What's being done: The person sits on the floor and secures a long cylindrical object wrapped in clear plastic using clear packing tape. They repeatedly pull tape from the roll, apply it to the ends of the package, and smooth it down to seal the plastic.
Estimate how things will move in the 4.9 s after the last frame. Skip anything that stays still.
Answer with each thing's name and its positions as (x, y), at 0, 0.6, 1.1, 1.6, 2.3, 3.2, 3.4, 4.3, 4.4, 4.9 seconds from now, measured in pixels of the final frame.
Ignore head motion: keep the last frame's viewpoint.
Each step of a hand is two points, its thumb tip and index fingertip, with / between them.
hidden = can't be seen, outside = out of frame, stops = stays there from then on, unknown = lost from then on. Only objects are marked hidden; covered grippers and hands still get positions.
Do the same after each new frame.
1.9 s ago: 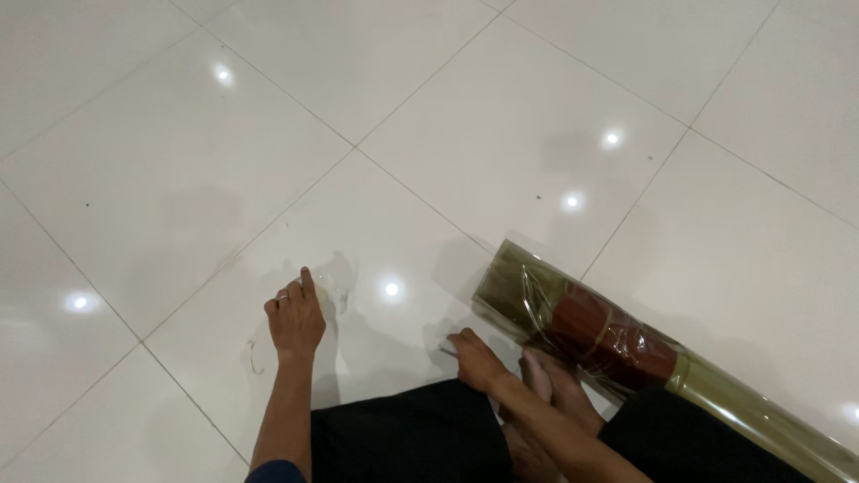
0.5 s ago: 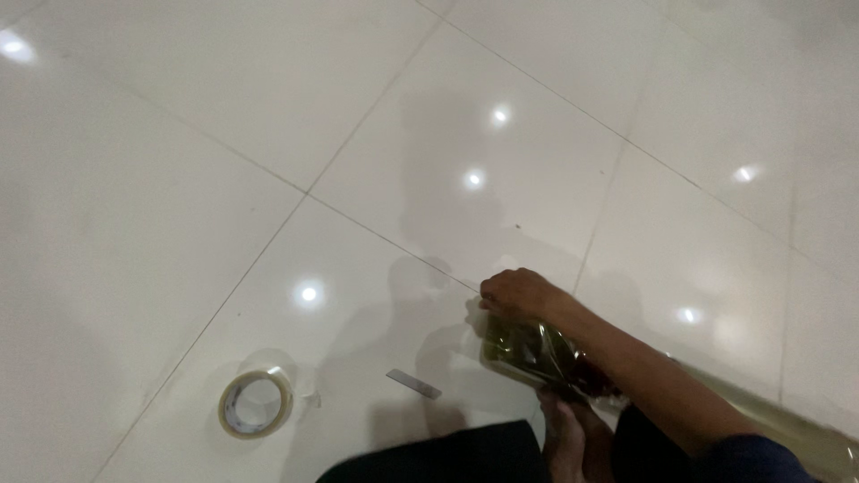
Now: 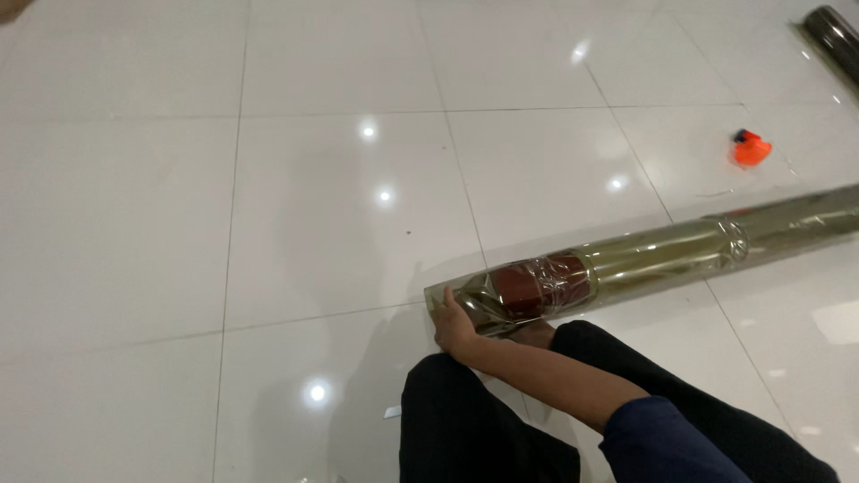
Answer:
long olive and maroon cylinder wrapped in clear plastic: (671, 255) (685, 273) (714, 310) (746, 292) (770, 302) (786, 308) (791, 307) (789, 311) (795, 311) (799, 309)
right hand: (462, 349)/(450, 331) (547, 405)/(557, 400) outside outside outside outside/(693, 478) outside outside outside outside

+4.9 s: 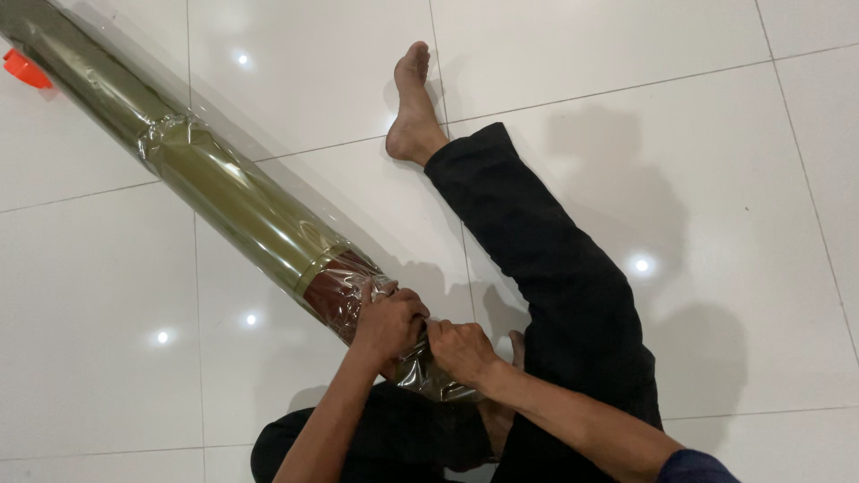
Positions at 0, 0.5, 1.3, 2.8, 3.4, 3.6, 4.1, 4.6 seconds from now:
left hand: (417, 321)/(421, 315) (420, 348)/(427, 327) (452, 388)/(427, 366) (488, 418)/(430, 377) (466, 408)/(434, 374) (457, 426)/(436, 393) (444, 440)/(442, 399) (438, 451)/(432, 419)
right hand: (442, 344)/(442, 332) (457, 367)/(447, 353) (450, 376)/(439, 324) (512, 404)/(462, 333) (494, 385)/(457, 337) (498, 380)/(458, 339) (507, 375)/(484, 339) (433, 330)/(440, 288)

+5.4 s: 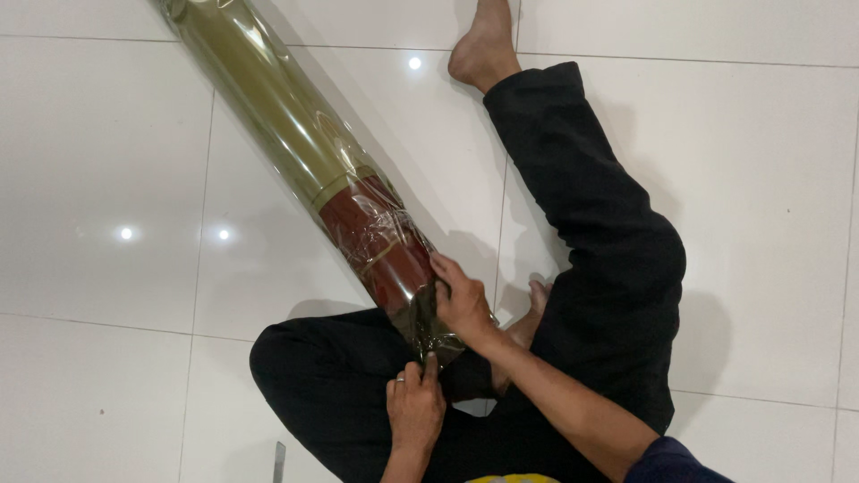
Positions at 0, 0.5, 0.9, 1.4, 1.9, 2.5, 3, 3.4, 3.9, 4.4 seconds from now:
long olive and maroon cylinder wrapped in clear plastic: (248, 74) (255, 75) (248, 70) (252, 79) (257, 91) (247, 74) (250, 84) (253, 78) stops
left hand: (431, 381)/(430, 356) (414, 340)/(375, 324) (431, 310)/(391, 290) (465, 325)/(431, 305) (489, 346)/(435, 292) (485, 332)/(431, 295) (447, 338)/(402, 305) (447, 334)/(401, 305) (470, 320)/(445, 294) (478, 326)/(441, 286)
right hand: (440, 273)/(437, 243) (460, 310)/(461, 272) (460, 314)/(447, 272) (464, 327)/(453, 281) (469, 327)/(448, 279) (448, 303)/(446, 279) (485, 326)/(467, 291) (498, 375)/(455, 322) (470, 308)/(459, 253) (430, 279)/(438, 261)

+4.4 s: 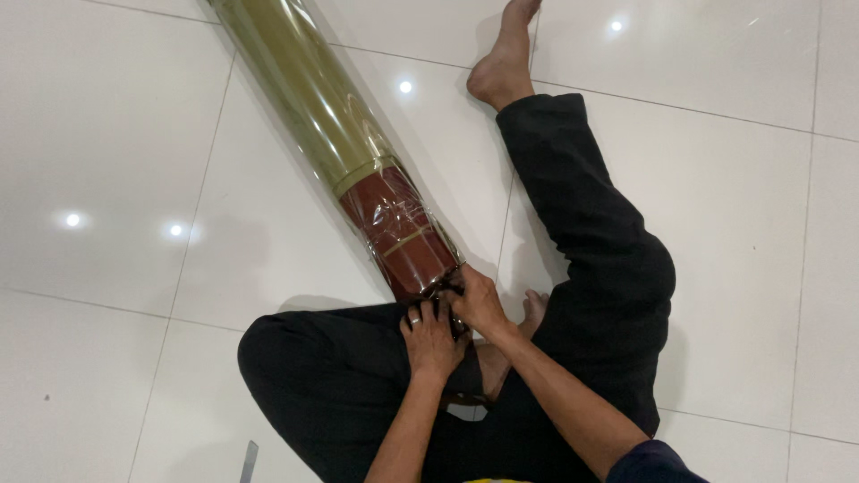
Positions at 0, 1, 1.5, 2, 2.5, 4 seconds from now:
long olive and maroon cylinder wrapped in clear plastic: (285, 64) (285, 64) (266, 58) (289, 100) (401, 154) (488, 193)
left hand: (471, 336)/(438, 294) (439, 302)/(452, 276) (435, 319)/(447, 291) (557, 423)/(562, 406) outside (676, 446)/(716, 423)
right hand: (436, 282)/(444, 266) (435, 277)/(431, 275) (442, 299)/(438, 301) (578, 411)/(574, 406) (728, 479)/(713, 459) (633, 460)/(652, 436)

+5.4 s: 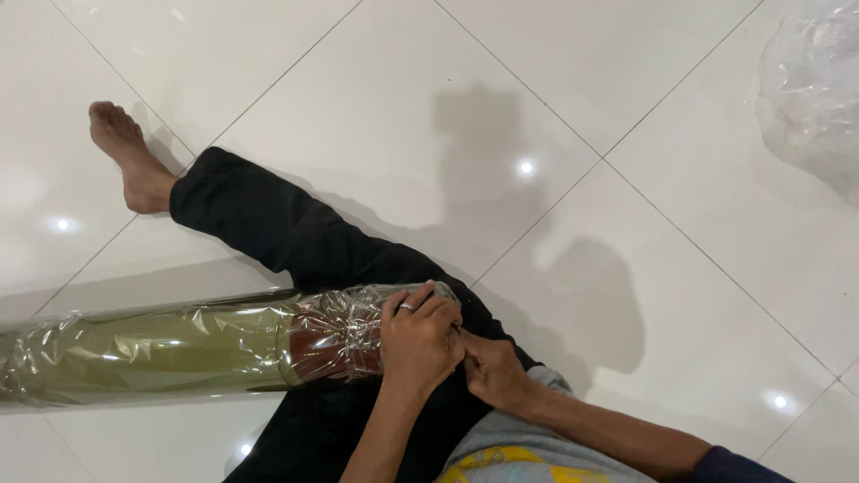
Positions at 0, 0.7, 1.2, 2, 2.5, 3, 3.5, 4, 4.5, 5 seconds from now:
long olive and maroon cylinder wrapped in clear plastic: (121, 356) (139, 348) (139, 335) (118, 332) (105, 336) (98, 337) (97, 339) (90, 337) (87, 339) (100, 339)
left hand: (448, 325)/(455, 316) (448, 351)/(434, 303) (432, 352)/(447, 328) (425, 350)/(455, 268) (439, 306)/(426, 262) (437, 294)/(439, 278) (440, 294)/(438, 289) (433, 295)/(416, 268) (433, 306)/(436, 275) (429, 315)/(437, 299)
right hand: (478, 354)/(452, 329) (461, 340)/(456, 295) (413, 371)/(416, 287) (452, 356)/(440, 312) (517, 287)/(501, 274) (461, 286)/(448, 274) (453, 285)/(466, 291) (447, 308)/(442, 301) (482, 290)/(456, 275) (451, 348)/(439, 315)

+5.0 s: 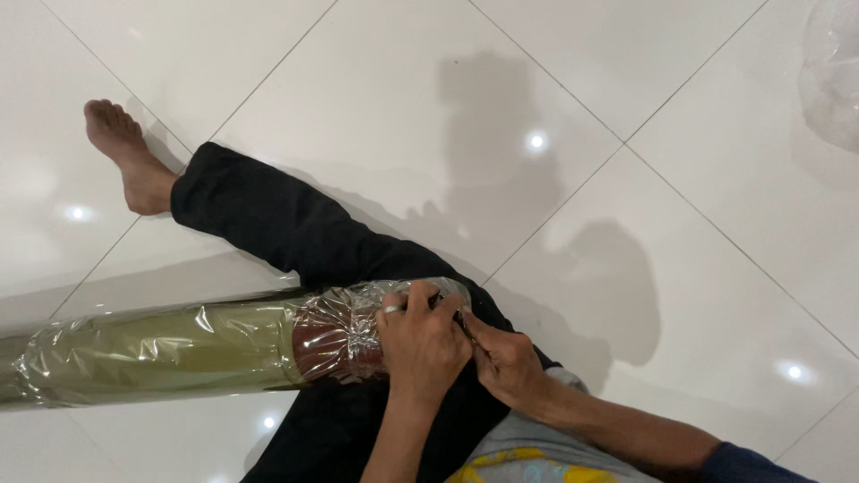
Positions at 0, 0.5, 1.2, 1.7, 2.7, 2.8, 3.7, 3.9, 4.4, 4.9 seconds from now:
long olive and maroon cylinder wrapped in clear plastic: (121, 357) (135, 356) (123, 340) (121, 330) (129, 341) (129, 341) (131, 341) (135, 340) (129, 350) (133, 340)
left hand: (450, 317)/(457, 300) (468, 361)/(452, 339) (430, 360)/(432, 305) (441, 342)/(450, 274) (446, 344)/(465, 293) (447, 341)/(465, 292) (445, 335)/(467, 286) (448, 338)/(469, 288) (447, 354)/(465, 306) (431, 367)/(443, 329)
right hand: (471, 345)/(459, 313) (465, 345)/(453, 319) (406, 393)/(449, 278) (450, 357)/(442, 311) (514, 283)/(530, 288) (513, 285)/(530, 274) (497, 267)/(507, 273) (499, 262)/(520, 258) (481, 325)/(480, 309) (452, 404)/(451, 320)

